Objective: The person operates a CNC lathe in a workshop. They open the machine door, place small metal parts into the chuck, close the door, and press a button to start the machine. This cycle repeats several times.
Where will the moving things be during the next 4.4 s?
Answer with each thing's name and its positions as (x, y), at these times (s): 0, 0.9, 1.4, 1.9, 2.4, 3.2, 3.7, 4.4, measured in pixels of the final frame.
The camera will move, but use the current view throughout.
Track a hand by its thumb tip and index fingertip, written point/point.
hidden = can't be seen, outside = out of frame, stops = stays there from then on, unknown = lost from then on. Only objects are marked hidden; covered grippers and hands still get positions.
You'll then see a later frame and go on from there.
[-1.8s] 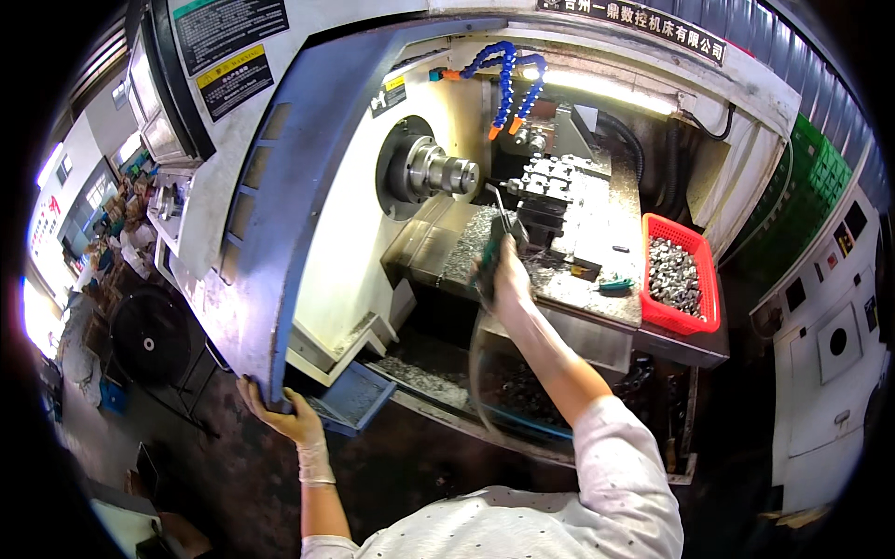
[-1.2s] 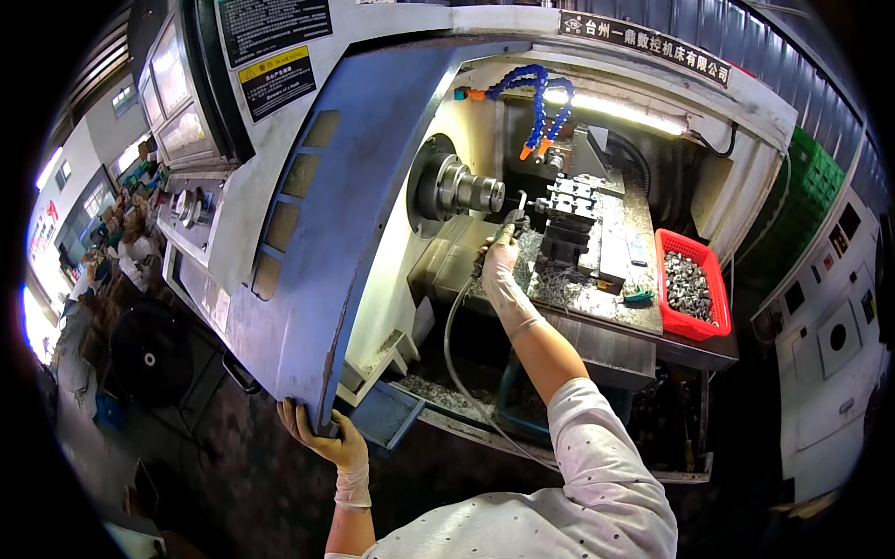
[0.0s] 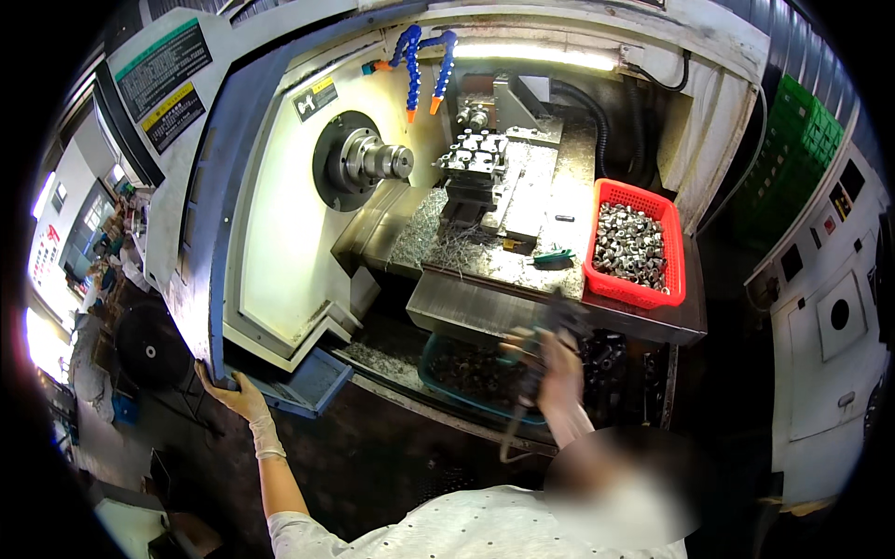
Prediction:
air blow gun with hose: (545, 347) (575, 331) hidden hidden hidden hidden hidden hidden
small metal workpiece: hidden hidden hidden hidden (478, 369) (432, 159) (421, 159) hidden
left hand: (228, 375)/(196, 368) (235, 376)/(203, 370) (231, 371)/(195, 363) (233, 376)/(196, 367) (236, 377)/(201, 372) (247, 383)/(215, 379) (257, 394)/(224, 387) (139, 232)/(139, 207)
right hand: (552, 331)/(532, 327) (576, 324)/(574, 312) (543, 390)/(549, 378) (476, 383)/(472, 375) (482, 381)/(481, 375) (430, 157)/(430, 157) (407, 166)/(423, 157) (414, 154)/(432, 154)

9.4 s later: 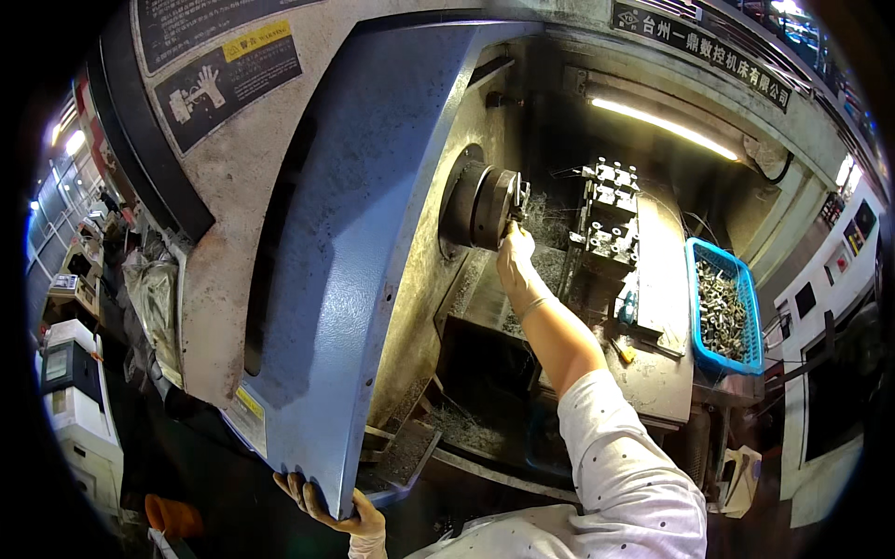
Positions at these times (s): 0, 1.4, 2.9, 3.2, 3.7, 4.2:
blue sliding lathe door with window grid: (336, 273) (348, 250) (378, 135) stops
small machined metal fitting: (515, 219) (720, 350) hidden hidden hidden hidden
curly metal swarf strands: hidden hidden (682, 208) (699, 231) (707, 245) (701, 230)
left hand: (340, 489)/(301, 483) (308, 473)/(274, 467) (291, 488)/(260, 487) (295, 476)/(265, 474) (296, 468)/(266, 466) (290, 479)/(262, 478)
right hand: (513, 220)/(509, 227) (717, 349)/(721, 349) (689, 227)/(686, 223) (719, 233)/(720, 215) (734, 278)/(740, 275) (722, 241)/(725, 227)

